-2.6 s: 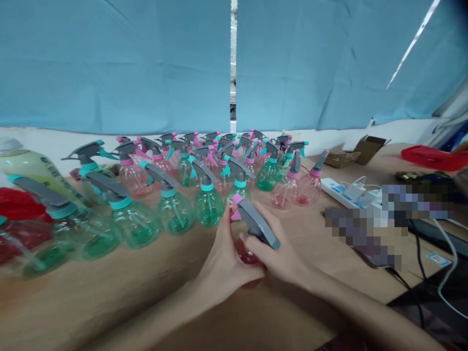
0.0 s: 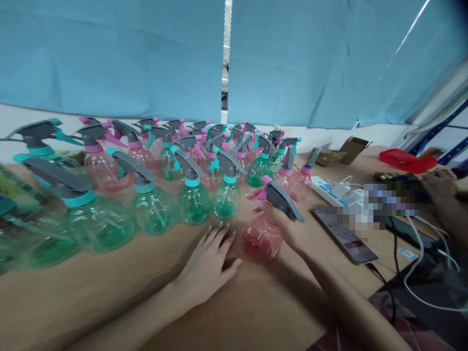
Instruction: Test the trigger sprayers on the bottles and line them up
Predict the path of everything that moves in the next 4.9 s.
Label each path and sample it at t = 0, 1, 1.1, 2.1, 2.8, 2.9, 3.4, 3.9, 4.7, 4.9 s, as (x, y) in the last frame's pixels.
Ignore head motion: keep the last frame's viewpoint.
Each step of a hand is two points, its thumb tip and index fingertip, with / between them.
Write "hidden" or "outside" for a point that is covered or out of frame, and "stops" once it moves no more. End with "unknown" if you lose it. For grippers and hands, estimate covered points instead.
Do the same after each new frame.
right hand: (259, 202)/(250, 198) (256, 199)/(257, 208) (256, 200)/(258, 208) (257, 202)/(253, 197) (259, 203)/(254, 196) (259, 203)/(254, 197) (261, 202)/(258, 206) (264, 200)/(265, 210) (262, 200)/(260, 198) (262, 200)/(259, 199)

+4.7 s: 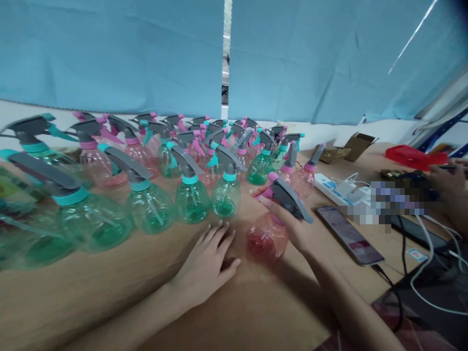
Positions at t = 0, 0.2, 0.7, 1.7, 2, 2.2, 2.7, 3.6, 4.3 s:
right hand: (262, 199)/(260, 197) (262, 199)/(259, 198) (262, 198)/(260, 198) (259, 203)/(261, 204) (260, 200)/(261, 203) (257, 203)/(255, 200) (257, 205)/(250, 194) (256, 205)/(252, 195) (256, 203)/(262, 207)

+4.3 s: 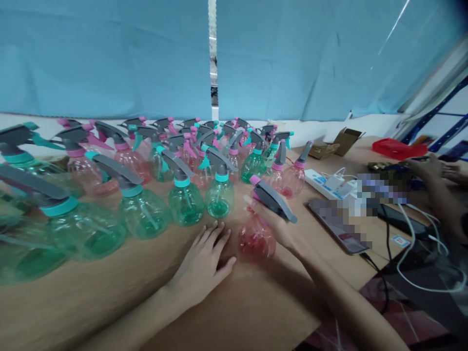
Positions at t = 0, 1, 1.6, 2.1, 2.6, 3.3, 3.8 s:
pink spray bottle with grey trigger head: (260, 229) (261, 221) (253, 189) (249, 185) (250, 179) stops
pink spray bottle with grey trigger head: (276, 176) (276, 176) (276, 176) (276, 176) (276, 176) (276, 178) (293, 209)
left hand: (234, 259)/(230, 233) (232, 258)/(229, 234) (232, 258)/(229, 234) (232, 258)/(230, 233) (232, 257)/(229, 231) (231, 266)/(233, 240) (262, 254)/(259, 222)
right hand: (248, 203)/(254, 206) (257, 237)/(268, 211) (246, 197)/(258, 179) (242, 188)/(255, 176) (274, 185)/(278, 175) (268, 172)/(277, 170) (284, 214)/(285, 201)

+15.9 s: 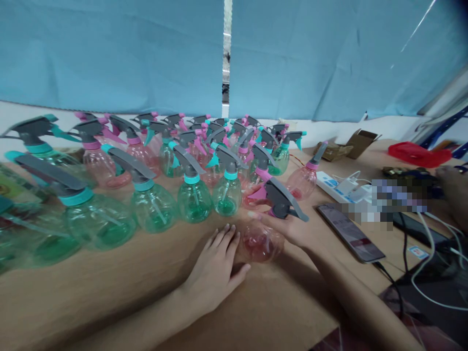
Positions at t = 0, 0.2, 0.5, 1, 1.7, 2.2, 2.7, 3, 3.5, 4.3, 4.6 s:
pink spray bottle with grey trigger head: (265, 231) (266, 231) (268, 232) (269, 231) (265, 230) (264, 228) (298, 212) (291, 191) (280, 180) (280, 175) (280, 175)
left hand: (248, 266)/(240, 236) (248, 265)/(239, 235) (247, 265)/(239, 235) (247, 265)/(239, 235) (248, 266)/(239, 236) (246, 264)/(240, 235) (246, 260)/(238, 233) (246, 259)/(239, 231) (245, 262)/(242, 230) (260, 257)/(261, 227) (297, 246)/(292, 224)
right hand: (251, 211)/(254, 208) (253, 211)/(264, 216) (254, 210)/(270, 218) (258, 207)/(275, 217) (250, 208)/(251, 200) (254, 227)/(262, 206) (298, 218)/(306, 203) (292, 191)/(301, 178) (282, 178)/(288, 169) (317, 170)/(322, 171) (303, 166)/(310, 162)

